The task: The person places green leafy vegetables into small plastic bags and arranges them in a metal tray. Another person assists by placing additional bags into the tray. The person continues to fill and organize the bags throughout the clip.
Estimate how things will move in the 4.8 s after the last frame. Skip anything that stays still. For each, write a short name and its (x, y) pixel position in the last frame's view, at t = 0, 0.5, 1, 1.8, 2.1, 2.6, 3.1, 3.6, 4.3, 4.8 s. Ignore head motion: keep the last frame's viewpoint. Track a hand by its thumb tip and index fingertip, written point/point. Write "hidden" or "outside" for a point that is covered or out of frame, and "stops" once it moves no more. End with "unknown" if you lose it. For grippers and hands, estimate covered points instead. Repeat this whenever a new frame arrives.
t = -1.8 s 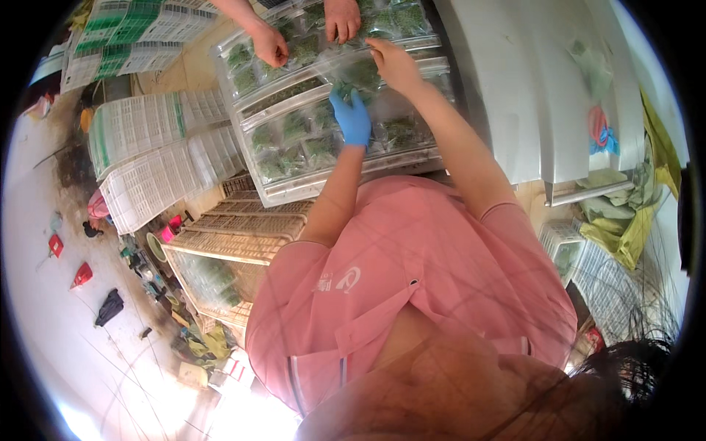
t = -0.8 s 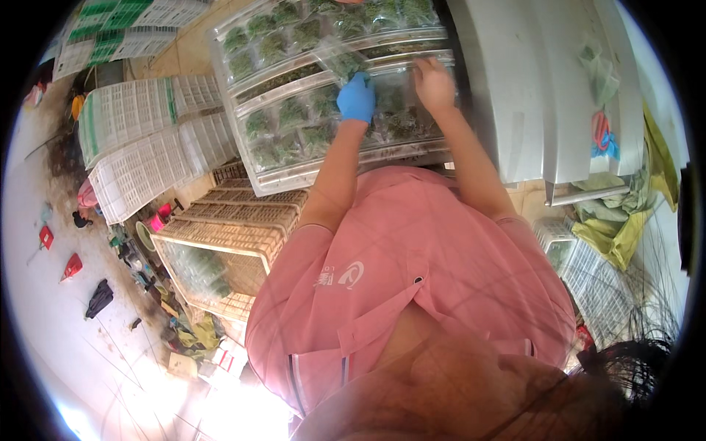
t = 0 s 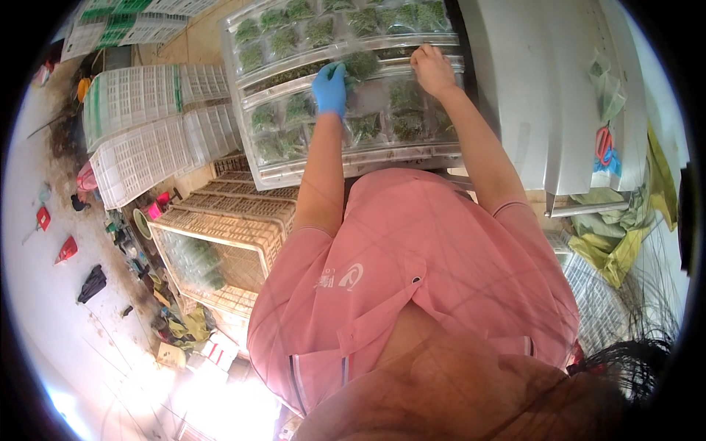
steel vacuum sealer lid: (554, 94) (554, 94) (554, 94) (554, 94) (554, 94) (554, 94) (554, 94) (553, 131) (371, 108) (349, 76)
small clear bag of greens: (357, 65) (335, 85) (342, 97) (339, 102) (344, 100) (355, 97) (366, 94) (366, 94) hidden hidden
small clear bag of greens: (405, 93) (405, 95) (403, 94) (379, 101) (373, 99) (371, 99) (404, 92) (404, 92) hidden hidden
left hand: (343, 66)/(340, 63) (320, 89)/(318, 84) (334, 104)/(332, 98) (359, 90)/(356, 88) (350, 83)/(342, 78) (345, 69)/(341, 66) (365, 100)/(360, 93) (365, 148)/(363, 138) (329, 218)/(323, 208) (319, 247)/(319, 235)
right hand: (418, 64)/(415, 62) (406, 73)/(399, 69) (402, 75)/(396, 55) (391, 86)/(392, 81) (389, 84)/(396, 77) (373, 111)/(368, 93) (578, 218)/(588, 205) (563, 210)/(562, 210) (372, 243)/(371, 244) (316, 210)/(321, 202)

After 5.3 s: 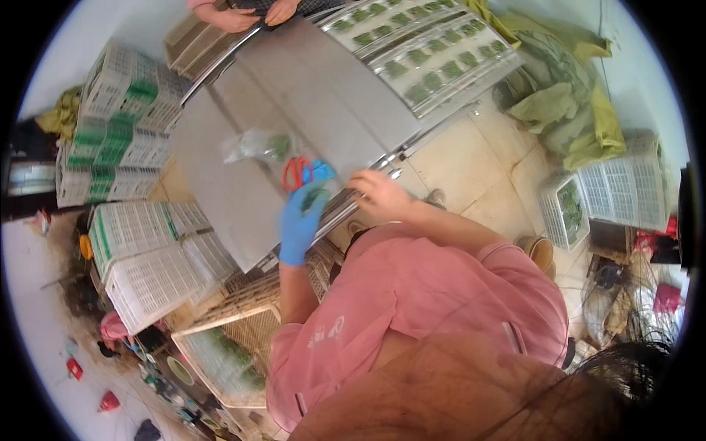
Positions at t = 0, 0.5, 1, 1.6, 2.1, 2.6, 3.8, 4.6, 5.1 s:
steel vacuum sealer lid: (289, 130) (295, 117) stops
bunch of sealed bags of greens: (441, 66) (450, 64) (460, 53) (463, 50) (465, 41) (487, 46) hidden hidden hidden
small clear bag of greens: (249, 146) (249, 146) (249, 146) (249, 146) (249, 146) (249, 146) (249, 146) (245, 129) (280, 78)
left hand: (326, 198)/(324, 184) (437, 98)/(403, 77) (444, 84)/(410, 58) (458, 76)/(431, 44) (462, 65)/(439, 34) (491, 61)/(470, 37) (377, 76)/(364, 84) (232, 148)/(214, 167) (288, 83)/(284, 87)
right hand: (357, 199)/(352, 188) (515, 166)/(516, 163) (528, 138)/(528, 136) (490, 68)/(497, 44) (482, 46)/(471, 20) (501, 59)/(489, 39) (484, 16)/(481, 14) (487, 31)/(484, 28) (468, 33)/(464, 30)

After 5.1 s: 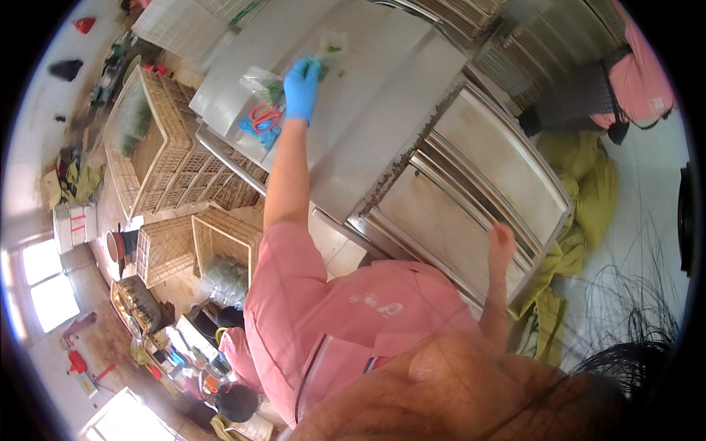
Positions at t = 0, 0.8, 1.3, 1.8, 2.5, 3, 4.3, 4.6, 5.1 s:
small clear bag of greens: (327, 57) (410, 197) (416, 179) stops
small clear bag of greens: hidden hidden hidden hidden (491, 250) (502, 282) (498, 290) (502, 294) (509, 297)
left hand: (319, 66)/(320, 64) (409, 181)/(406, 174) (410, 164)/(406, 160) (432, 191)/(436, 164) (448, 271)/(446, 260) (483, 276)/(484, 265) (480, 285)/(479, 278) (482, 289)/(481, 283) (476, 259)/(475, 253)
right hand: (493, 229)/(496, 224) (455, 197)/(457, 194) (455, 199)/(456, 197) (460, 267)/(459, 265) (487, 256)/(481, 253) (493, 290)/(491, 290) (480, 312)/(483, 303) (486, 315)/(487, 309) (497, 261)/(496, 260)

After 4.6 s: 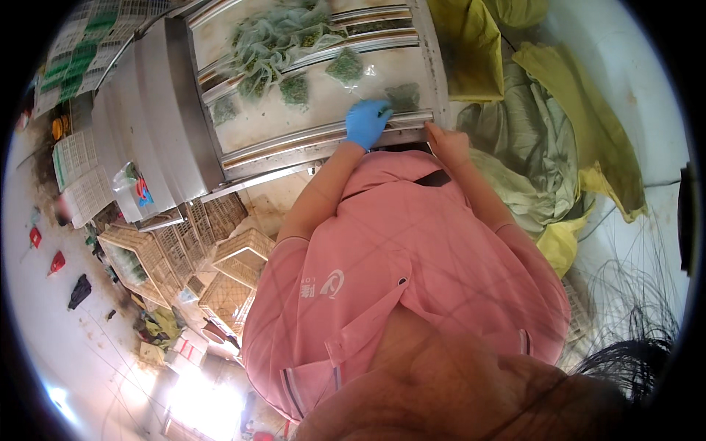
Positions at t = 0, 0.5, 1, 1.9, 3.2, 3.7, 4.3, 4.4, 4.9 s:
small clear bag of greens: (345, 66) (345, 66) (359, 86) (362, 99) stops
small clear bag of greens: (295, 89) (295, 89) (295, 89) (295, 89) (295, 90) (309, 93) (312, 104) stops
left hand: (390, 112)/(386, 107) (341, 95)/(342, 91) (348, 102)/(345, 95) (359, 134)/(355, 127) (288, 103)/(293, 100) (304, 111)/(301, 97) (300, 123)/(299, 117) (299, 130)/(296, 126) (297, 139)/(297, 134)
right hand: (433, 133)/(428, 124) (369, 74)/(372, 73) (384, 109)/(389, 100) (386, 127)/(388, 121) (318, 98)/(323, 103) (341, 103)/(348, 100) (341, 131)/(342, 127) (340, 132)/(340, 129) (346, 136)/(341, 134)

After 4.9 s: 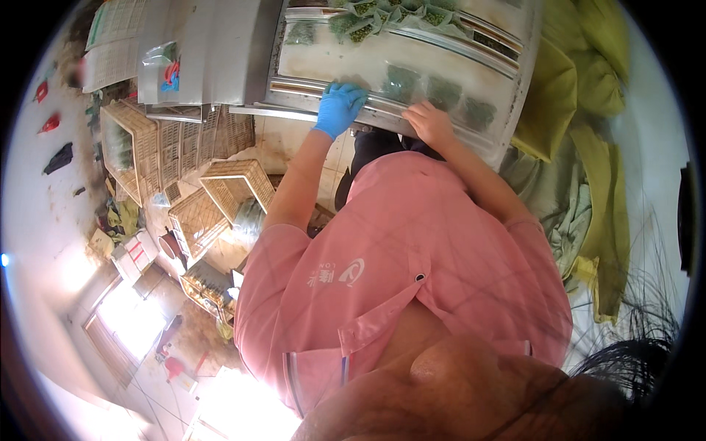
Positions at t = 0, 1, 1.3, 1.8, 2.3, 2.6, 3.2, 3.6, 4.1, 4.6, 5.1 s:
small clear bag of greens: hidden (314, 64) (328, 69) (347, 67) stops
small clear bag of greens: hidden (378, 32) (378, 32) (378, 32) (378, 32) (377, 35) (336, 54) (330, 60) (322, 58) stops
small clear bag of greens: hidden hidden hidden hidden hidden hidden hidden hidden hidden (358, 34) (306, 43)
left hand: (363, 99)/(365, 95) (319, 76)/(325, 66) (339, 85)/(340, 68) (350, 82)/(356, 69) (340, 82)/(342, 78) (358, 46)/(365, 48) (330, 66)/(331, 52) (323, 73)/(326, 62) (326, 40)/(330, 40) (340, 27)/(344, 27) (296, 63)/(297, 52)
right hand: (410, 121)/(407, 116) (347, 69)/(342, 78) (374, 87)/(377, 93) (378, 99)/(386, 97) (383, 112)/(384, 108) (372, 96)/(377, 92) (356, 74)/(360, 73) (355, 87)/(363, 82) (341, 104)/(346, 100) (362, 61)/(357, 68) (320, 61)/(324, 64)

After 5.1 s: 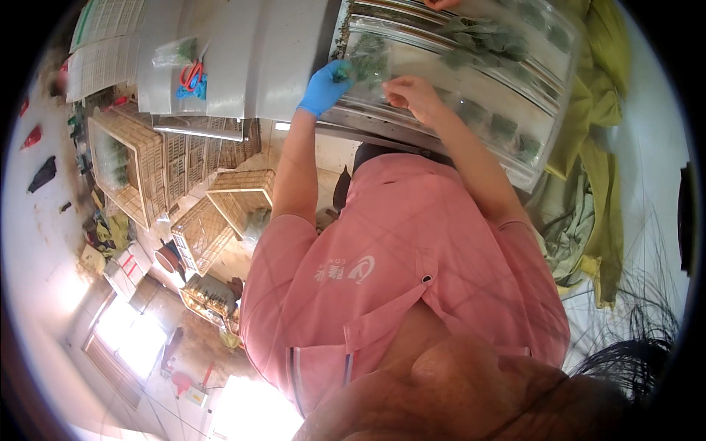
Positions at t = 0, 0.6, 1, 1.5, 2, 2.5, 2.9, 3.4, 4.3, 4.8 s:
small clear bag of greens: (367, 62) (366, 68) (365, 72) (364, 75) (363, 79) (363, 79) hidden hidden hidden hidden
small clear bag of greens: hidden hidden hidden hidden hidden (460, 57) (463, 61) (416, 83) (405, 65) (404, 60)
small clear bag of greens: hidden hidden hidden hidden hidden hidden hidden hidden (483, 55) (492, 71)
left hand: (352, 83)/(352, 69) (350, 76)/(349, 66) (341, 80)/(344, 68) (337, 85)/(343, 77) (317, 81)/(309, 70) (330, 72)/(323, 61) (379, 73)/(376, 60) (408, 71)/(408, 61) (395, 32)/(391, 25) (396, 28)/(387, 22)
right hand: (386, 86)/(386, 88) (382, 99)/(386, 91) (390, 110)/(389, 104) (392, 113)/(392, 108) (380, 117)/(380, 113) (376, 121)/(381, 118) (461, 74)/(464, 77) (453, 78)/(454, 73) (475, 69)/(473, 75) (498, 92)/(501, 88)

